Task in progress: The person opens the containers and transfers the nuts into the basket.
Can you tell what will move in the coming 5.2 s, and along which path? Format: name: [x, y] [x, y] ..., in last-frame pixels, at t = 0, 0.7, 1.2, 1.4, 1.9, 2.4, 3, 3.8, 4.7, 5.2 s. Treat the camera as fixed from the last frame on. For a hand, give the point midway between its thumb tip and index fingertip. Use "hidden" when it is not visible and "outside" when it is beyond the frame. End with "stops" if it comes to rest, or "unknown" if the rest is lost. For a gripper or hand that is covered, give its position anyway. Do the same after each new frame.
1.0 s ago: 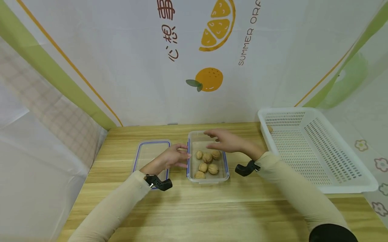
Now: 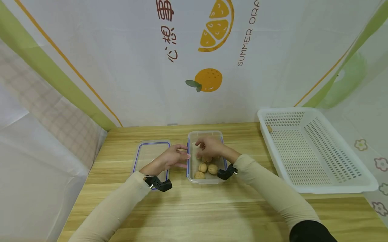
small pale walnut: [199, 155] [199, 155] [197, 154] [196, 153] [197, 149] [199, 143] [212, 131] [245, 114] [271, 112] [277, 117]
right hand: [194, 150] [194, 156] [193, 154] [193, 153] [193, 149] [194, 143] [207, 131] [241, 114] [266, 110] [274, 115]

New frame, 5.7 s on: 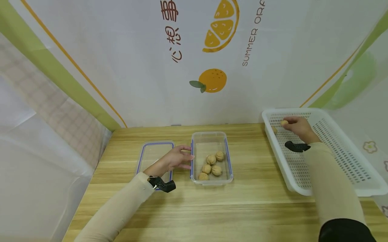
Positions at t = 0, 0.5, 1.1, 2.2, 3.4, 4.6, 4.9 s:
right hand: [282, 122] [284, 128] [282, 130] [283, 121] [267, 122] [234, 130] [224, 132]

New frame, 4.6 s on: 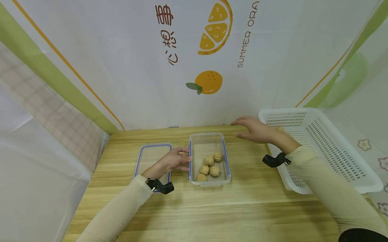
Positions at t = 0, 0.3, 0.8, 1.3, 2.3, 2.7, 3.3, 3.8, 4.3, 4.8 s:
large tan walnut: [209, 161] [209, 161] [209, 161] [209, 161] [209, 161] [209, 161] [207, 160] [203, 155] [203, 146] [212, 137]
right hand: [230, 130] [221, 133] [208, 138] [200, 146] [204, 160] [204, 162] [202, 160] [199, 154] [199, 147] [207, 138]

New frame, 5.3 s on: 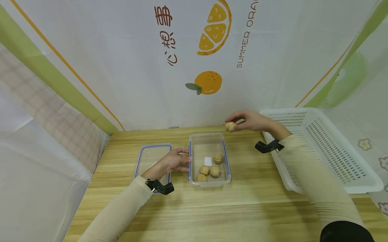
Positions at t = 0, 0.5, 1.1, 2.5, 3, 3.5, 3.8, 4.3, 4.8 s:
large tan walnut: [231, 126] [250, 119] [268, 113] [290, 121] [292, 127] [293, 131] stops
right hand: [226, 126] [246, 118] [266, 111] [286, 120] [290, 125] [292, 128] [291, 127] [291, 128] [294, 122]

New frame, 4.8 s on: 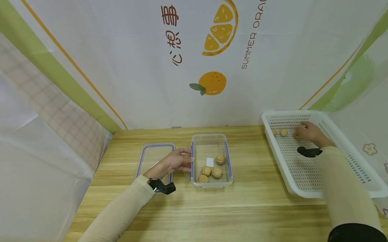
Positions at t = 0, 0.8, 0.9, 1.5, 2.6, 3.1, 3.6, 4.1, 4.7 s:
right hand: [298, 124] [298, 119] [296, 118] [282, 117] [250, 118] [239, 120] [224, 125] [215, 135] [210, 147]

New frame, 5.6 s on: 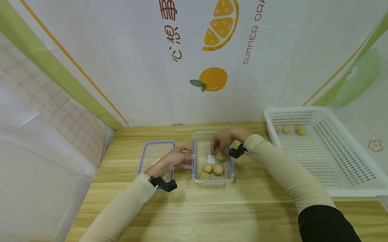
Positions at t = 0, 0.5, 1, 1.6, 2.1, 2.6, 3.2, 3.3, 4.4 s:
ridged tan walnut: [221, 157] [222, 156] [221, 157] [215, 150] [214, 145] [218, 139] [231, 133] [236, 131] [275, 129]
right hand: [215, 154] [218, 157] [218, 157] [210, 152] [209, 146] [213, 138] [227, 132] [232, 130] [273, 127]

